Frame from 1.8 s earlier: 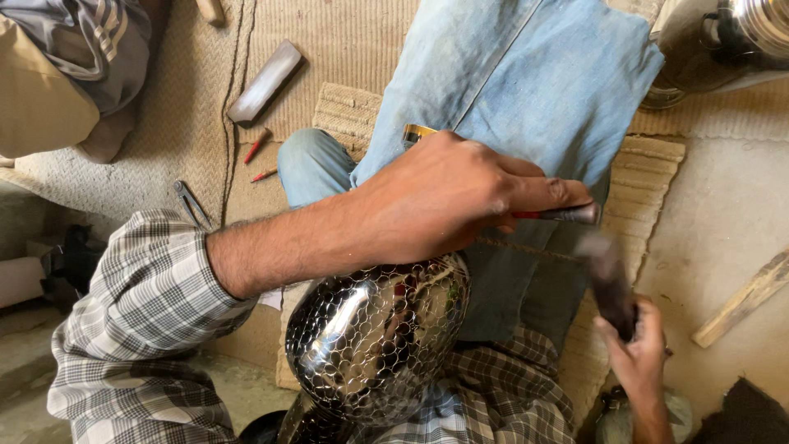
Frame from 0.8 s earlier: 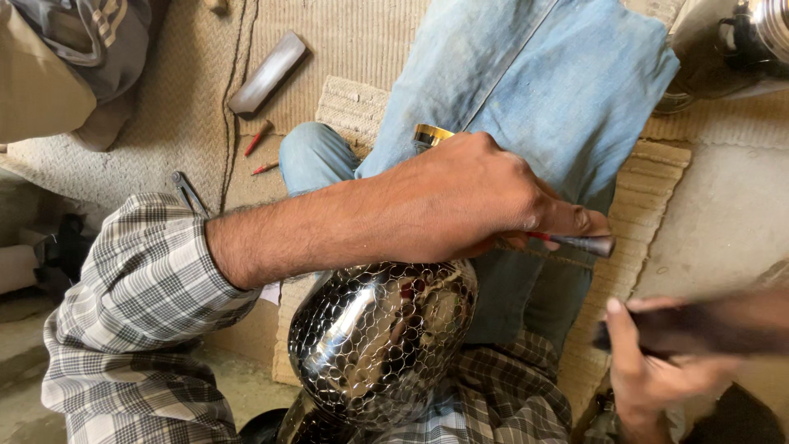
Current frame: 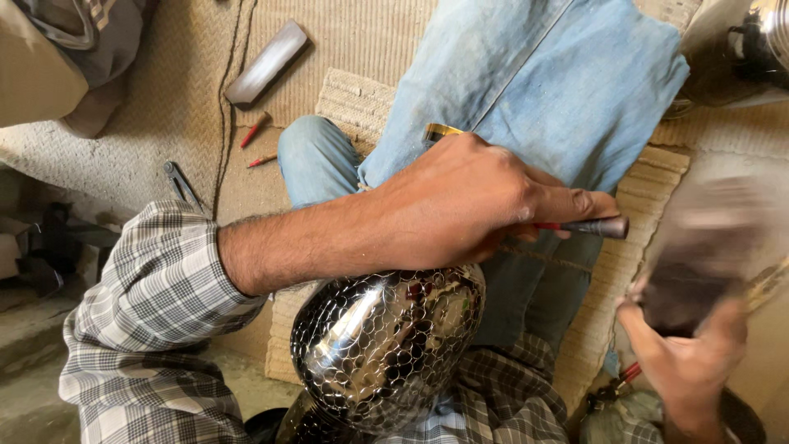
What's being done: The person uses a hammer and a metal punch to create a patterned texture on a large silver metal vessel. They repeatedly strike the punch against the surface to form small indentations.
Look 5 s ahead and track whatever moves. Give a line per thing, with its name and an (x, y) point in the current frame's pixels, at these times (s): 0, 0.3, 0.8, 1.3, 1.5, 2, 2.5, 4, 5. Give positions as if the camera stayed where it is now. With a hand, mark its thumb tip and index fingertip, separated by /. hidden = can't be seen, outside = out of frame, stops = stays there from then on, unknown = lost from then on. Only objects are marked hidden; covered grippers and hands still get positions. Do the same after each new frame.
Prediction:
red-banded metal punch: (573, 226) (567, 225) (554, 245) (542, 256) (564, 204) (572, 223) (577, 233) (539, 206) (563, 267)
dark wooden mallet block: (697, 261) (729, 268) (672, 281) (652, 292) (707, 292) (673, 275) (646, 257) (730, 235) (659, 313)
left hand: (527, 225)/(630, 203) (529, 237)/(611, 204) (502, 241)/(606, 226) (486, 243)/(565, 261) (533, 227)/(593, 178) (511, 215)/(609, 200) (500, 221)/(610, 199) (505, 216)/(551, 191) (517, 258)/(551, 262)
right hand: (629, 301)/(670, 283) (636, 295)/(695, 271) (646, 306)/(712, 283) (637, 302)/(726, 282) (613, 305)/(732, 276) (591, 301)/(669, 287) (616, 299)/(685, 279) (651, 291)/(678, 246) (586, 319)/(644, 299)

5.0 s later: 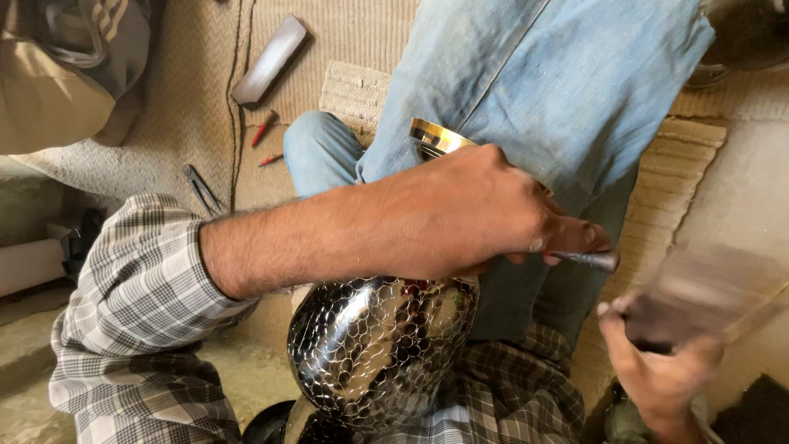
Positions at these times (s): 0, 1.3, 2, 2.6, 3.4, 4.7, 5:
red-banded metal punch: (576, 257) (549, 192) (506, 186) (530, 190) (560, 208) (564, 201) (566, 206)
dark wooden mallet block: (690, 300) (700, 186) hidden hidden (768, 241) outside outside
left hand: (527, 248)/(562, 252) (503, 219)/(568, 158) (495, 211)/(503, 163) (518, 218)/(542, 161) (501, 225)/(599, 183) (524, 220)/(606, 170) (529, 232)/(607, 173)
right hand: (609, 306)/(674, 285) (687, 256)/(699, 234) (720, 235)/(739, 212) (725, 263)/(753, 247) (686, 293)/(730, 273) (734, 279)/(771, 279) (709, 279)/(756, 260)

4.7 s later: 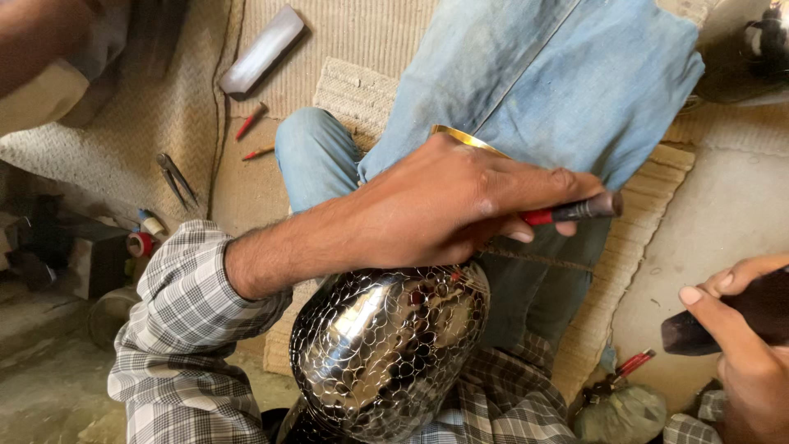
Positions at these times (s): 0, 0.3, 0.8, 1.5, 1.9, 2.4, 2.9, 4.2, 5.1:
red-banded metal punch: (562, 213) (567, 218) (595, 245) (585, 256) (583, 275) (579, 289) (585, 276) (511, 167) (577, 221)
dark wooden mallet block: (746, 314) (754, 271) (716, 285) (714, 330) (722, 351) (745, 393) (690, 321) (672, 132) (769, 357)
left hand: (521, 230)/(605, 186) (526, 241)/(610, 189) (562, 230)/(633, 226) (560, 252)/(639, 248) (558, 263)/(592, 284) (555, 272)/(609, 319) (556, 265)/(630, 279) (503, 191)/(520, 138) (540, 225)/(636, 207)
right hand: (696, 291)/(727, 293) (674, 291)/(714, 275) (622, 312)/(722, 295) (611, 304)/(691, 304) (619, 310)/(717, 331) (648, 311)/(687, 321) (663, 307)/(688, 320) (756, 211)/(734, 117) (712, 325)/(743, 341)

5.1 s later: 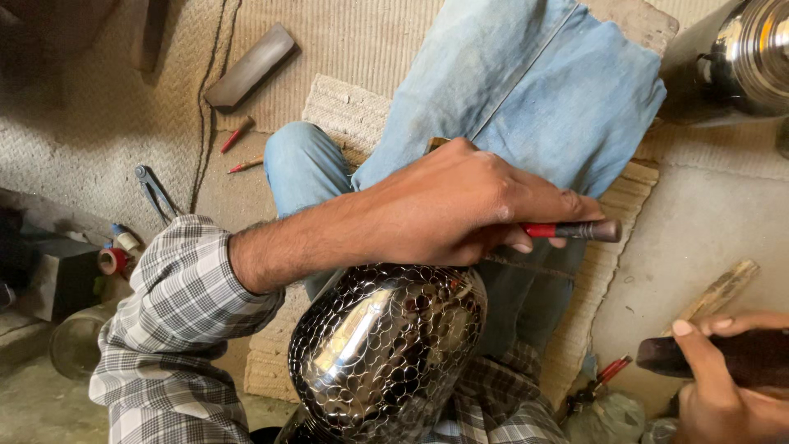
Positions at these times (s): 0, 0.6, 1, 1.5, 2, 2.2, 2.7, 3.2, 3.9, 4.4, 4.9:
red-banded metal punch: (561, 231) (575, 267) (566, 292) (559, 305) (592, 254) (568, 208) (558, 224) (522, 186) (471, 173) (326, 193) (348, 191)
dark wooden mallet block: (734, 358) (673, 307) (735, 394) (704, 390) (742, 322) (746, 300) outside (788, 267) (655, 149) (486, 399) (424, 409)
patterned silver metal vase: (392, 335) (392, 335) (392, 335) (392, 335) (392, 335) (392, 335) (392, 335) (392, 335) (392, 335) (391, 309) (386, 300)
left hand: (526, 235)/(614, 217) (531, 273)/(623, 269) (537, 283)/(612, 321) (525, 296)/(598, 346) (555, 238)/(633, 242) (543, 233)/(601, 186) (520, 226)/(599, 199) (515, 216)/(541, 149) (491, 191)/(491, 131) (348, 215)/(337, 175) (347, 213)/(358, 176)
right hand: (682, 330)/(710, 344) (621, 327)/(709, 320) (654, 342)/(689, 352) (642, 340)/(694, 328) (661, 329)/(707, 324) (674, 309)/(773, 293) (728, 296)/(765, 290) (720, 246)/(750, 232) (679, 228)/(690, 139) (492, 409)/(475, 365) outside/(437, 408)

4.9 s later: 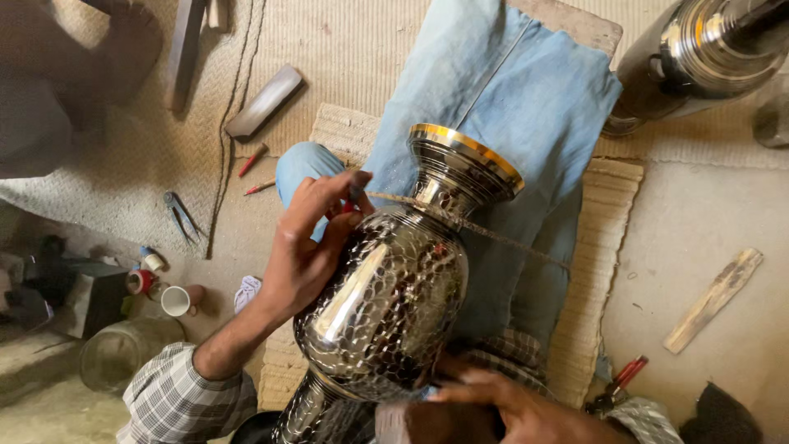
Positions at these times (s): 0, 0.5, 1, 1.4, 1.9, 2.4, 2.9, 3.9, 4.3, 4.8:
red-banded metal punch: (350, 200) (336, 197) (346, 202) (347, 198) (370, 186) (528, 195) (538, 220) (544, 223) (544, 215) (548, 211)
dark wooden mallet block: (438, 423) (440, 427) (442, 432) outside (474, 386) (650, 326) (661, 311) (648, 279) (681, 266) (646, 251)
left hand: (351, 221)/(359, 185) (350, 216)/(347, 179) (355, 222)/(353, 179) (359, 218)/(356, 176) (377, 206)/(378, 168) (504, 214)/(561, 174) (513, 225)/(580, 198) (513, 238)/(587, 206) (510, 220)/(583, 192) (515, 222)/(579, 183)
right hand: outside/(451, 422) outside/(455, 434) outside/(451, 401) outside/(456, 433) (505, 411)/(478, 360) (548, 308)/(613, 282) (565, 320)/(622, 297) (597, 312)/(658, 298) (602, 304)/(669, 285) (618, 307)/(676, 274)

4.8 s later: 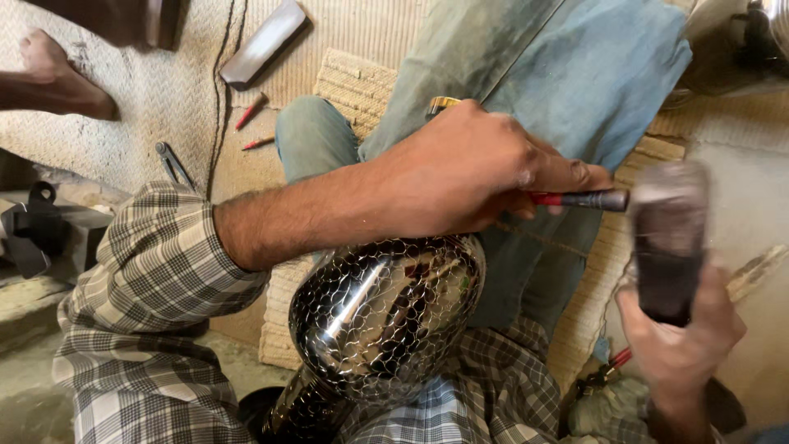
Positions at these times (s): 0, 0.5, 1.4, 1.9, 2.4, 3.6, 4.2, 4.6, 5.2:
red-banded metal punch: (570, 200) (570, 210) (549, 193) (557, 212) (558, 207) (498, 177) (521, 190) (556, 208) (550, 256)
dark wooden mallet block: (669, 243) (720, 274) (665, 290) (631, 277) (676, 292) (662, 144) (655, 185) (656, 235) (609, 286)
left hand: (530, 207)/(611, 172) (525, 228)/(609, 190) (533, 209)/(603, 186) (508, 210)/(599, 183) (480, 198)/(584, 183) (486, 197)/(495, 162) (502, 202)/(549, 161) (492, 222)/(586, 189) (504, 238)/(545, 236)
right hand: (626, 294)/(699, 274) (633, 305)/(717, 266) (610, 307)/(657, 296) (576, 306)/(654, 289) (596, 305)/(689, 290) (655, 246)/(682, 211) (662, 268)/(686, 238) (611, 293)/(648, 270) (557, 314)/(629, 293)

